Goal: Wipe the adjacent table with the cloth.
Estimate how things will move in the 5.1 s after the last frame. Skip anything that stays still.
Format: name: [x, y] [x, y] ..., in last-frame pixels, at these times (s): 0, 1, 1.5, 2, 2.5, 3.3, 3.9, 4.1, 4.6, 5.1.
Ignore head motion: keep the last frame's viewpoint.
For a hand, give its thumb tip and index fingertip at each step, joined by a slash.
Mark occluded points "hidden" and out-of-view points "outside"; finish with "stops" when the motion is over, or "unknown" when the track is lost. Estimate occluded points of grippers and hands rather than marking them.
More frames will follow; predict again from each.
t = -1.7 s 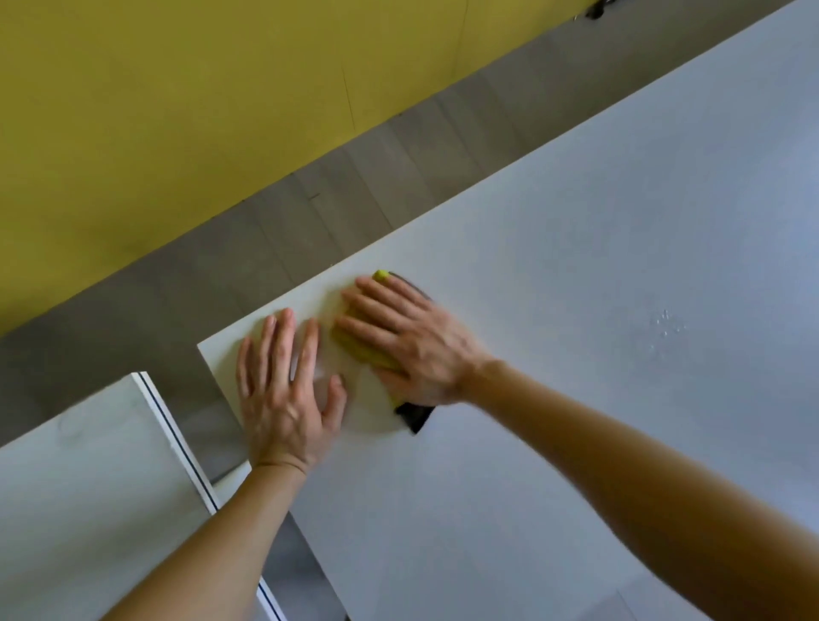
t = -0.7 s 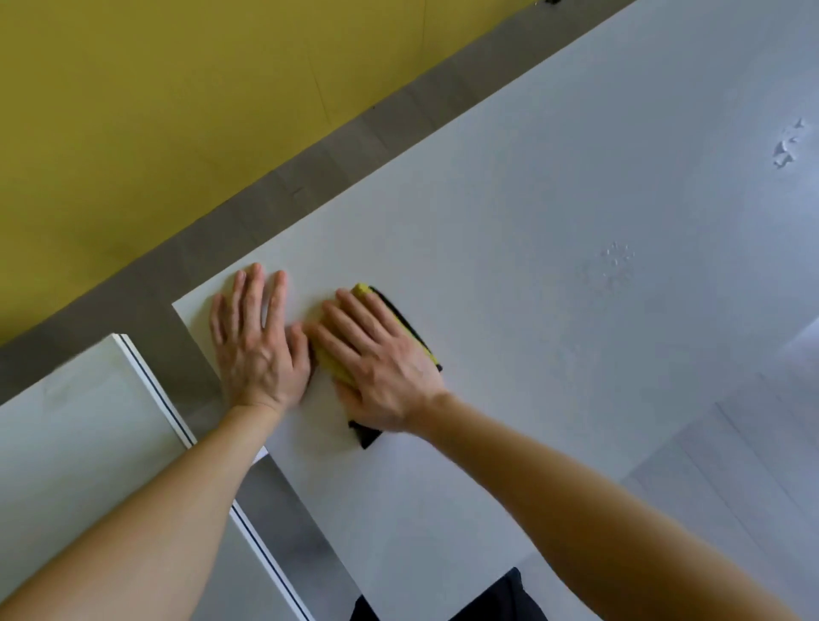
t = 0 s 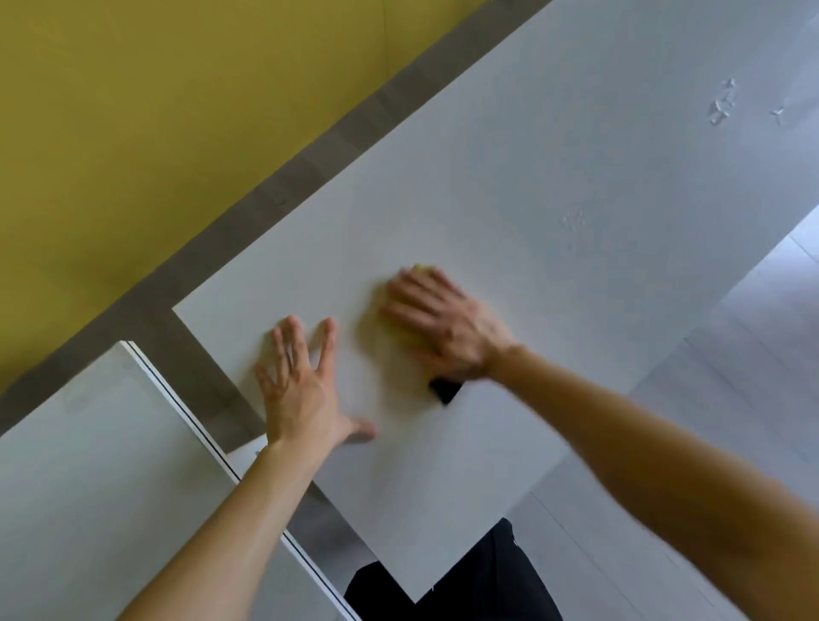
yellow and black cleaning cloth: [433, 330] [415, 447] [452, 459] [537, 406] [652, 239] [535, 311] [508, 249] [467, 333] [464, 238] [537, 129]
left hand: [387, 424]/[321, 310] [373, 419]/[327, 309] [389, 418]/[400, 338] [463, 402]/[417, 320] [481, 347]/[432, 241] [480, 345]/[439, 234] [424, 319]/[354, 222] [412, 315]/[354, 220] [417, 316]/[353, 218] [419, 314]/[348, 218]
right hand: [408, 342]/[389, 295] [383, 455]/[371, 399] [418, 464]/[409, 407] [499, 412]/[499, 350] [622, 240]/[640, 186] [507, 326]/[486, 273] [478, 260]/[469, 202] [457, 358]/[411, 311] [427, 244]/[415, 196] [506, 134]/[512, 84]

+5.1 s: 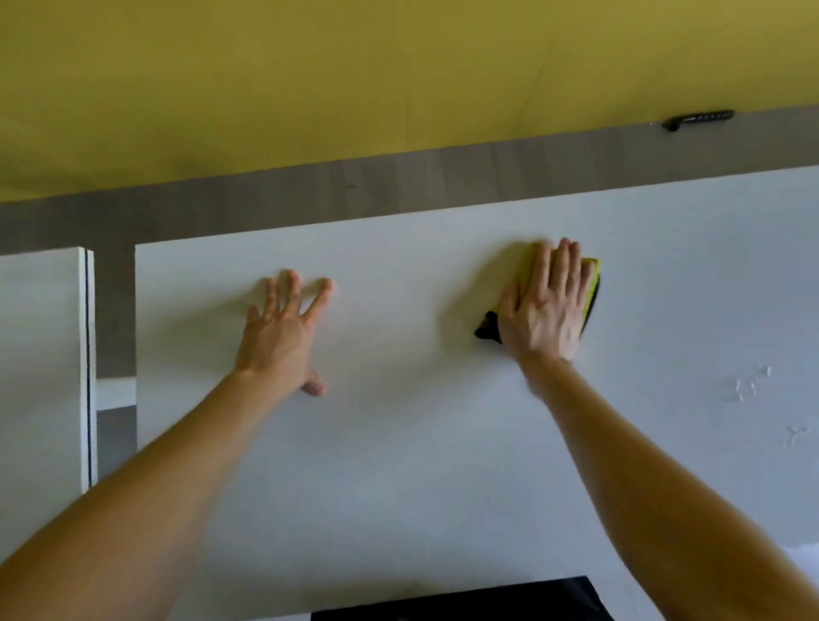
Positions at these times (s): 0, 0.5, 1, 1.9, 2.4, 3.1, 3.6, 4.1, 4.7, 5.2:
yellow and black cleaning cloth: [548, 297] [545, 263] [479, 239] [615, 238] [648, 229] [546, 341] [545, 378] [520, 431] [518, 463] [522, 496]
left hand: [332, 388]/[325, 268] [334, 387]/[323, 265] [331, 389]/[325, 266] [513, 278]/[501, 249] [496, 285]/[498, 252] [488, 286]/[496, 251] [488, 286]/[494, 254] [492, 288]/[502, 265] [463, 395]/[481, 365] [464, 394]/[481, 363]
right hand: [516, 283]/[553, 243] [528, 249]/[549, 207] [460, 235]/[459, 196] [585, 234]/[606, 187] [619, 224]/[645, 178] [518, 340]/[521, 292] [513, 380]/[518, 325] [487, 436]/[486, 379] [494, 473]/[493, 418] [494, 506]/[494, 447]

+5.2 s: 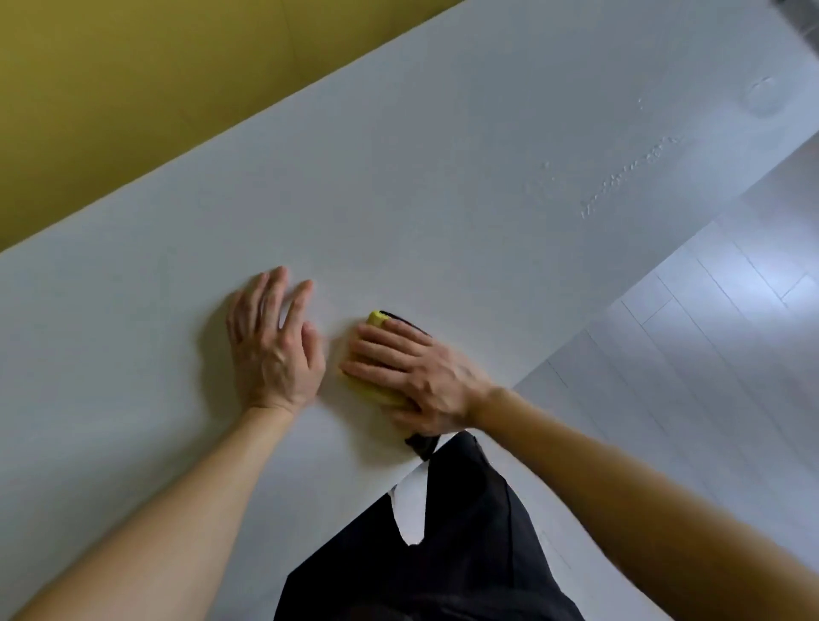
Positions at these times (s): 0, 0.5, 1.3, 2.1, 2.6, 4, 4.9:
yellow and black cleaning cloth: [398, 376] [392, 396] [531, 180] [513, 97] [492, 32] [509, 187] [567, 11]
left hand: [302, 317]/[303, 280] [305, 320]/[297, 283] [460, 313]/[392, 230] [466, 314]/[397, 224] [460, 265]/[391, 162] [479, 238]/[409, 149] [594, 238]/[498, 147]
right hand: [380, 401]/[350, 347] [374, 431]/[337, 381] [528, 205]/[490, 167] [486, 120]/[477, 70] [471, 36]/outside [524, 211]/[468, 192] [550, 27]/outside

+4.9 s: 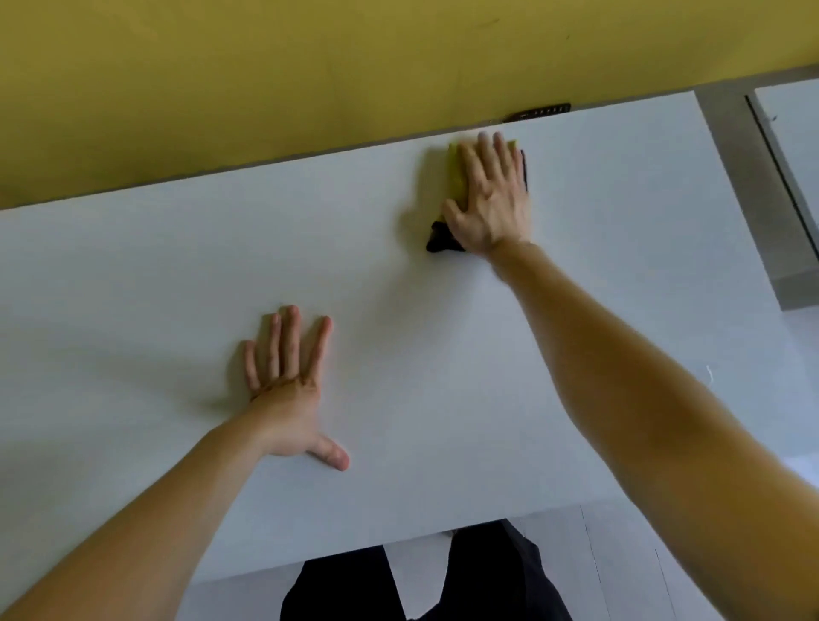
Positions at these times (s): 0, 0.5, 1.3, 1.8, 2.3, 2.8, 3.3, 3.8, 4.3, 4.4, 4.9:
yellow and black cleaning cloth: [480, 196] [483, 172] [400, 341] [402, 396] [391, 458] [398, 484] [403, 477] [425, 472] [460, 434] [480, 422] [473, 369]
left hand: [356, 470]/[314, 317] [356, 467]/[313, 316] [357, 467]/[315, 313] [357, 468]/[315, 312] [341, 457]/[315, 312] [356, 467]/[322, 311] [355, 468]/[322, 313] [358, 463]/[321, 312] [389, 312]/[376, 273] [408, 275]/[396, 234] [411, 273]/[399, 230]
right hand: [442, 209]/[460, 152] [448, 175]/[457, 126] [399, 378]/[356, 331] [407, 437]/[357, 389] [383, 507]/[344, 442] [379, 512]/[358, 442] [385, 506]/[362, 440] [400, 506]/[381, 435] [443, 466]/[420, 403] [477, 452]/[437, 405] [485, 406]/[431, 364]

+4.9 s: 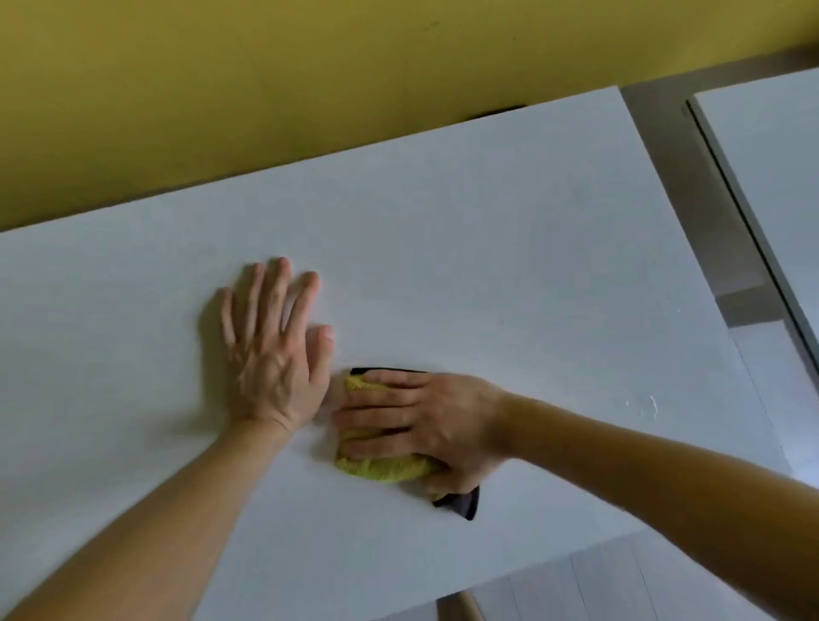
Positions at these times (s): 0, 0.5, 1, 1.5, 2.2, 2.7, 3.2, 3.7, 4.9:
yellow and black cleaning cloth: [397, 434] [390, 336] [393, 227] [416, 250] [568, 142] [571, 121] [592, 154] [576, 229] [629, 339]
left hand: [320, 324]/[305, 275] [309, 325]/[302, 270] [312, 317]/[302, 269] [315, 321]/[302, 273] [463, 295]/[441, 245] [468, 295]/[445, 241] [482, 324]/[468, 265] [483, 320]/[465, 264] [479, 310]/[470, 262]
right hand: [412, 477]/[345, 433] [394, 370]/[343, 320] [380, 253]/[345, 200] [403, 287]/[368, 228] [542, 140]/[557, 86] [547, 121]/[546, 68] [567, 153]/[573, 106] [573, 254]/[536, 202] [604, 356]/[601, 286]

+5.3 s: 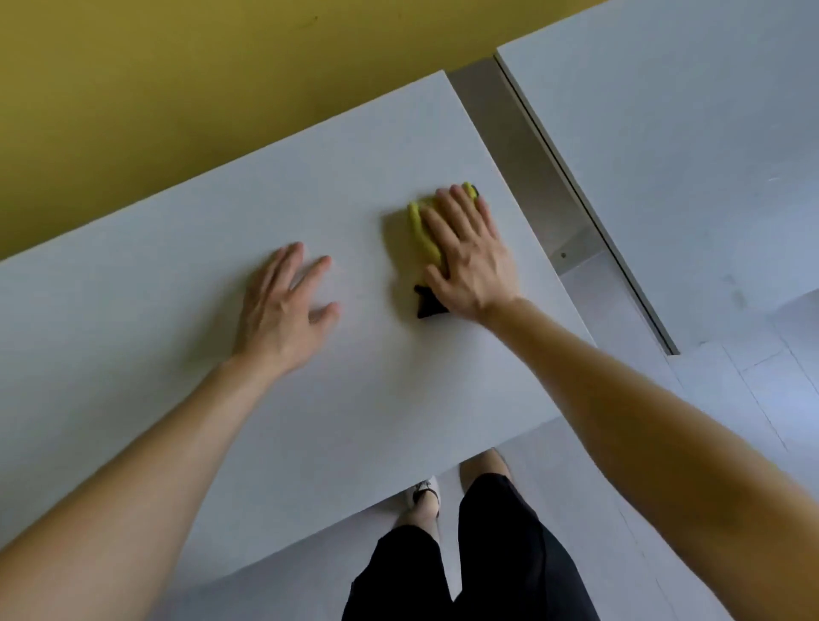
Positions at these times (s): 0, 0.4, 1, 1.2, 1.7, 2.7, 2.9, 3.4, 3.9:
yellow and black cleaning cloth: [447, 248] [434, 217] [402, 203] [313, 428] [255, 455] [351, 406] [297, 484] [538, 373] [470, 194]
left hand: [339, 302]/[322, 255] [292, 455]/[233, 329] [293, 452]/[229, 331] [282, 448]/[228, 330] [234, 531]/[166, 406] [242, 534]/[168, 415] [220, 506]/[182, 424] [377, 366]/[370, 238] [379, 362]/[373, 237]
right hand: [421, 265]/[420, 208] [407, 230]/[408, 173] [366, 228]/[371, 171] [324, 475]/[268, 428] [256, 499]/[202, 450] [329, 431]/[332, 361] [287, 521]/[261, 451] [509, 377]/[524, 315] [447, 198]/[463, 145]

